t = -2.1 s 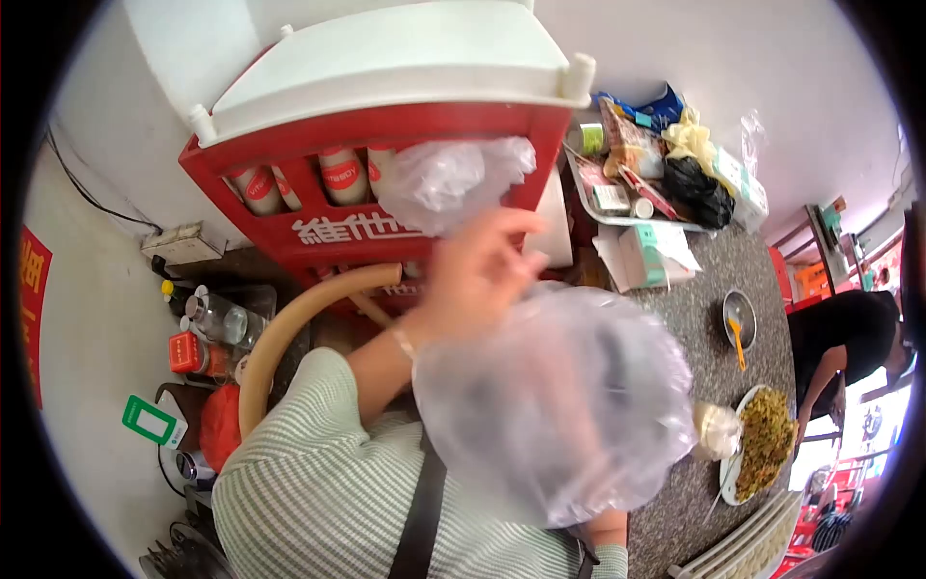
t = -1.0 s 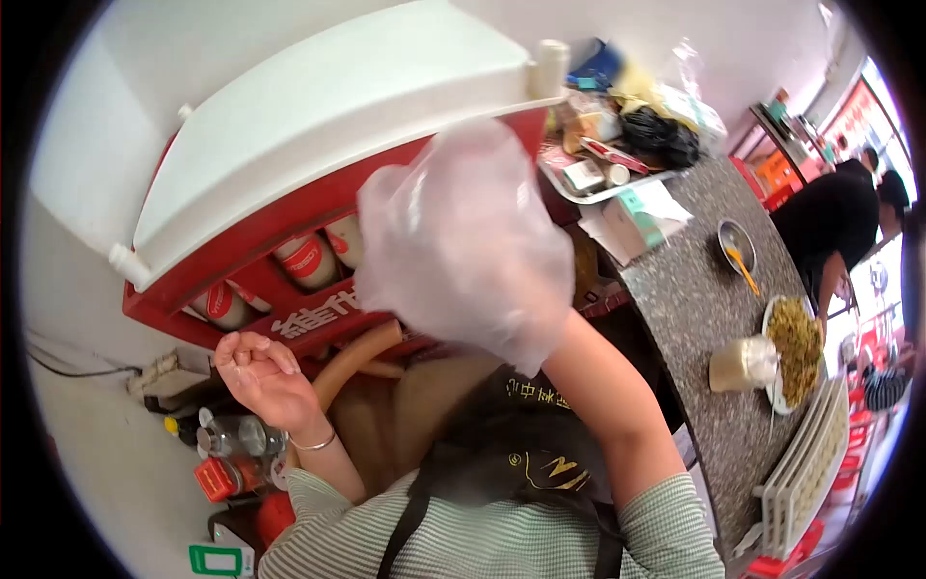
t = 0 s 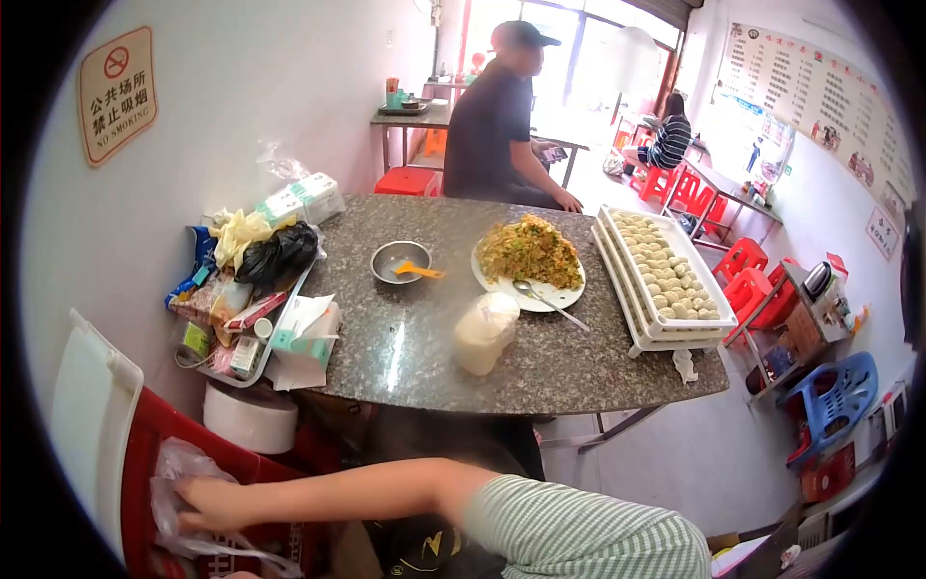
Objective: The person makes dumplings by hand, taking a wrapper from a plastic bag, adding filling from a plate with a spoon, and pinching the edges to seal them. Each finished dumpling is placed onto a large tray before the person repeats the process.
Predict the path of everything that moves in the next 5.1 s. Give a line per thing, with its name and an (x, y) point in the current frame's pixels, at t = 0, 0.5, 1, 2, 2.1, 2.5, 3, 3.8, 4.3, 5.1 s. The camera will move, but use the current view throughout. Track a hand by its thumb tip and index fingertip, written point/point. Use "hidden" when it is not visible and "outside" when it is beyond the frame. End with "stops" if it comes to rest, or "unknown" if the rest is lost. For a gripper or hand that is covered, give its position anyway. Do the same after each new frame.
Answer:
empty translucent plastic bag: (188, 495) (204, 478) stops
clear plastic bag of dumpling wrappers: (485, 333) (485, 333) (489, 329) (492, 325) (492, 324) (484, 337) (538, 341) (544, 328) (522, 343) (532, 371)
stack of round dumpling wrappers: hidden hidden hidden hidden hidden hidden hidden (559, 307) (545, 332) (564, 350)
left hand: outside (444, 396)/(434, 371) (489, 327)/(481, 313) (489, 324)/(489, 317) (489, 322)/(489, 315) (482, 322)/(482, 315) (503, 307)/(504, 303) (518, 309)/(524, 297) (500, 317)/(509, 299) (524, 359)/(527, 329)
right hand: (190, 526)/(184, 494) (533, 320)/(521, 316) (517, 311)/(511, 296) (501, 299)/(506, 303) (507, 305)/(508, 306) (501, 314)/(497, 310) (578, 330)/(576, 331) (609, 279)/(607, 271) (536, 324)/(530, 308) (562, 351)/(544, 341)

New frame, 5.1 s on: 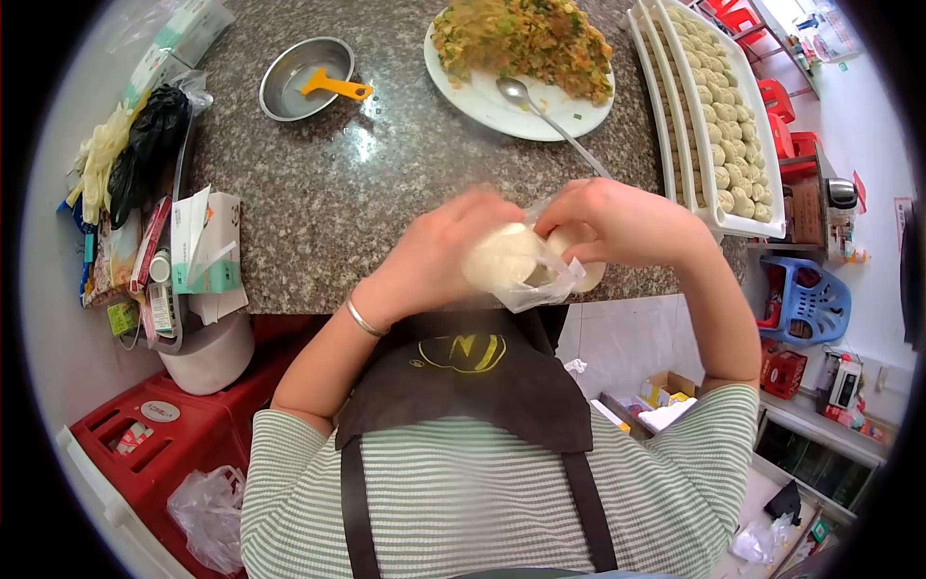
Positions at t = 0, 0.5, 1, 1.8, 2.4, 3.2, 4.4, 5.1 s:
stack of round dumpling wrappers: (577, 258) (588, 276) (613, 211) (485, 89) (493, 83) (484, 98) (478, 101) (477, 102)
left hand: (509, 268)/(519, 218) (506, 277)/(517, 223) (476, 273)/(517, 108) (486, 98)/(472, 67) (486, 91)/(472, 63) (492, 105)/(483, 80) (488, 102)/(479, 84) (491, 110)/(486, 86)
right hand: (574, 262)/(546, 231) (604, 285)/(578, 252) (632, 248)/(632, 167) (503, 82)/(495, 63) (501, 82)/(501, 61) (494, 82)/(500, 67) (490, 78)/(495, 71) (482, 79)/(490, 67)

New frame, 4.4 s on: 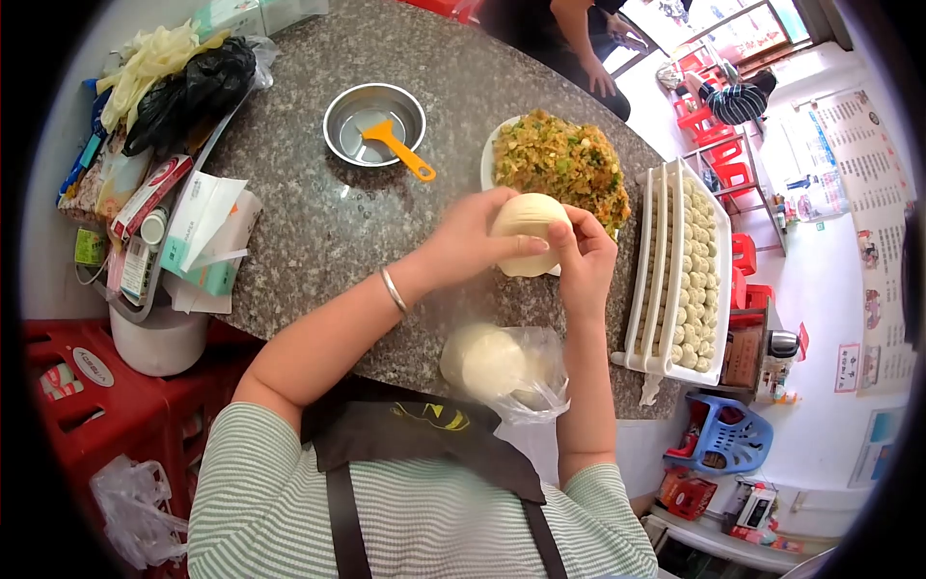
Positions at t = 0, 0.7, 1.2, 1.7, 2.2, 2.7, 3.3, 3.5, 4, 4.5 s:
stack of round dumpling wrappers: (530, 234) (529, 236) (534, 241) (460, 225) (306, 97) (304, 101) (318, 105) (324, 110) (324, 113) (335, 132)
orange pastry brush: (398, 148) (398, 148) (398, 148) (398, 148) (387, 148) (435, 117) (368, 151) (434, 95) (433, 122) (423, 72)
left hand: (543, 244)/(534, 219) (545, 253)/(538, 223) (536, 260)/(527, 230) (461, 235)/(459, 208) (290, 92)/(304, 86) (288, 96)/(303, 87) (291, 99)/(317, 93) (293, 101)/(323, 89) (294, 108)/(329, 90) (306, 125)/(344, 100)
right hand: (549, 222)/(548, 211) (543, 220)/(546, 206) (533, 232)/(542, 214) (470, 200)/(474, 193) (391, 179)/(377, 154) (428, 129)/(417, 112) (396, 176)/(376, 154) (463, 95)/(439, 91) (464, 149)/(441, 129) (451, 93)/(426, 67)

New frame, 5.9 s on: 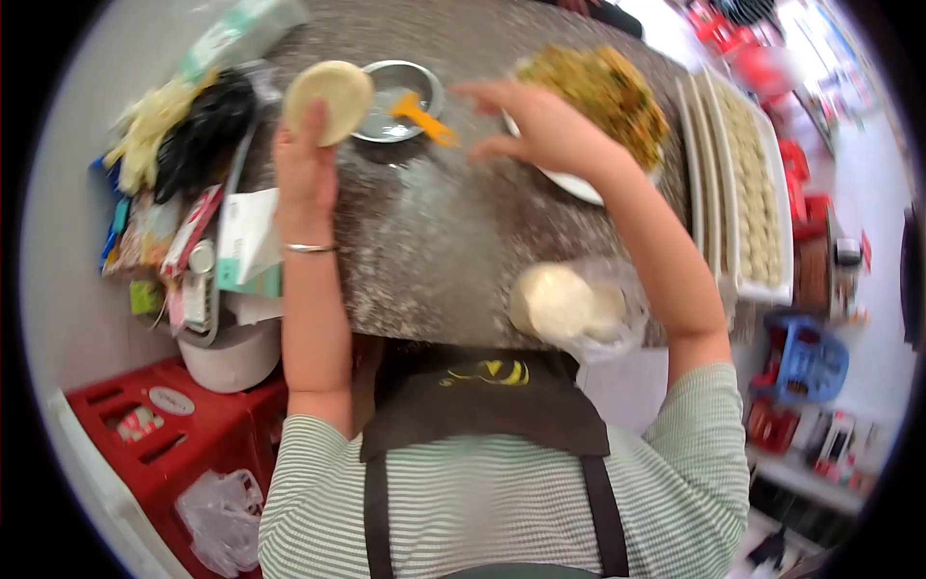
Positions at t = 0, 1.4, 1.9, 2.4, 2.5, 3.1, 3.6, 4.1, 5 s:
stack of round dumpling wrappers: (328, 103) (600, 322) (612, 324) (606, 320) stops
metal spoon: (599, 175) (599, 175) (599, 175) (603, 169) (639, 120) (616, 168) (611, 191) (591, 206) (583, 215)
single dumpling wrapper: hidden hidden (634, 319) (552, 213) (534, 207) (522, 220) (550, 205) (563, 189) (550, 193)
left hand: (316, 103)/(317, 89) (602, 324)/(613, 294) (621, 333)/(633, 318) (533, 197)/(548, 184) (517, 190)/(535, 180) (503, 199)/(524, 196) (531, 186)/(552, 185) (542, 161)/(565, 159) (528, 163)/(557, 169)
right hand: (476, 145)/(457, 83) (635, 304)/(643, 295) (644, 327)/(651, 317) (642, 200)/(636, 180) (673, 163)/(667, 141) (644, 200)/(636, 181) (633, 227)/(626, 208) (625, 234)/(616, 211) (620, 248)/(604, 230)

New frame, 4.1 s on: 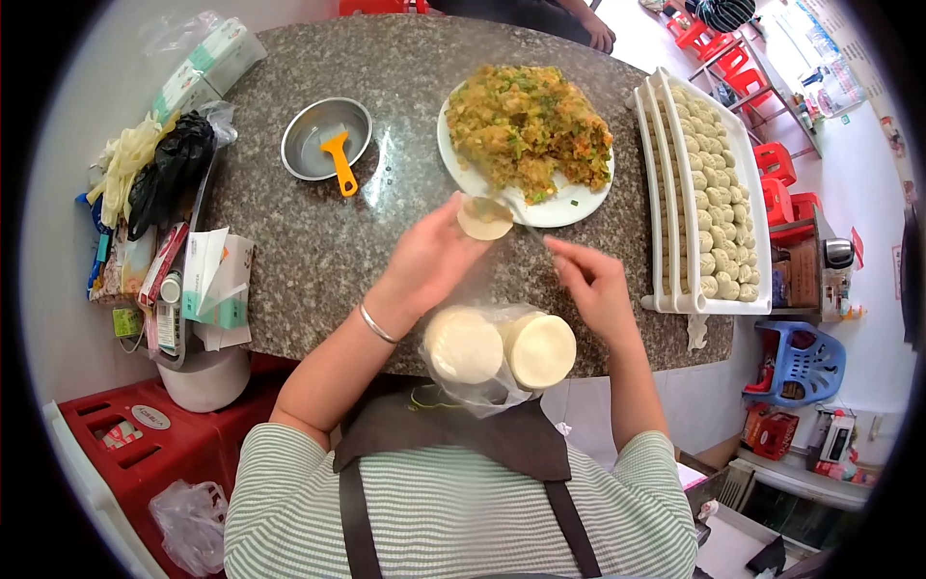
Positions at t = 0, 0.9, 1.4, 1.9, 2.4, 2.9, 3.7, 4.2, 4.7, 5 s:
metal spoon: (530, 232) (517, 242) (514, 229) (536, 208) (552, 217) stops
single dumpling wrapper: (485, 219) (471, 224) (464, 206) (459, 203) (526, 173) (508, 171) (514, 188) (521, 192) (546, 185) (539, 186)
left hand: (458, 192)/(489, 187) (444, 196)/(480, 198) (439, 179)/(473, 177) (442, 185)/(466, 176) (522, 182)/(520, 160) (499, 188)/(499, 169) (503, 195)/(504, 176) (511, 191)/(508, 180) (534, 190)/(533, 175) (532, 185)/(525, 159)
right hand: (560, 260)/(550, 237) (555, 275)/(539, 257) (557, 265)/(544, 241) (570, 239)/(562, 222) (550, 192)/(553, 180) (526, 176)/(524, 169) (527, 184)/(529, 181) (534, 181)/(538, 183) (558, 180)/(556, 178) (553, 184)/(554, 178)

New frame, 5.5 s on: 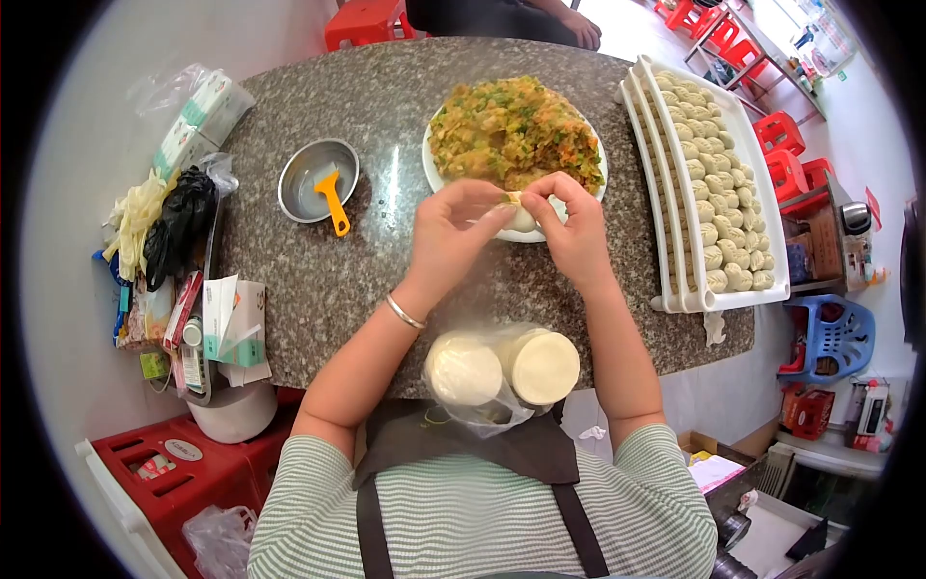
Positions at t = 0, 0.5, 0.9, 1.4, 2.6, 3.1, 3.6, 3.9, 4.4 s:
left hand: (506, 217)/(505, 200) (506, 218)/(505, 203) (500, 208)/(490, 190) (502, 215)/(500, 201) (502, 215)/(503, 204) (501, 218)/(505, 210) (495, 207)/(497, 200) stops

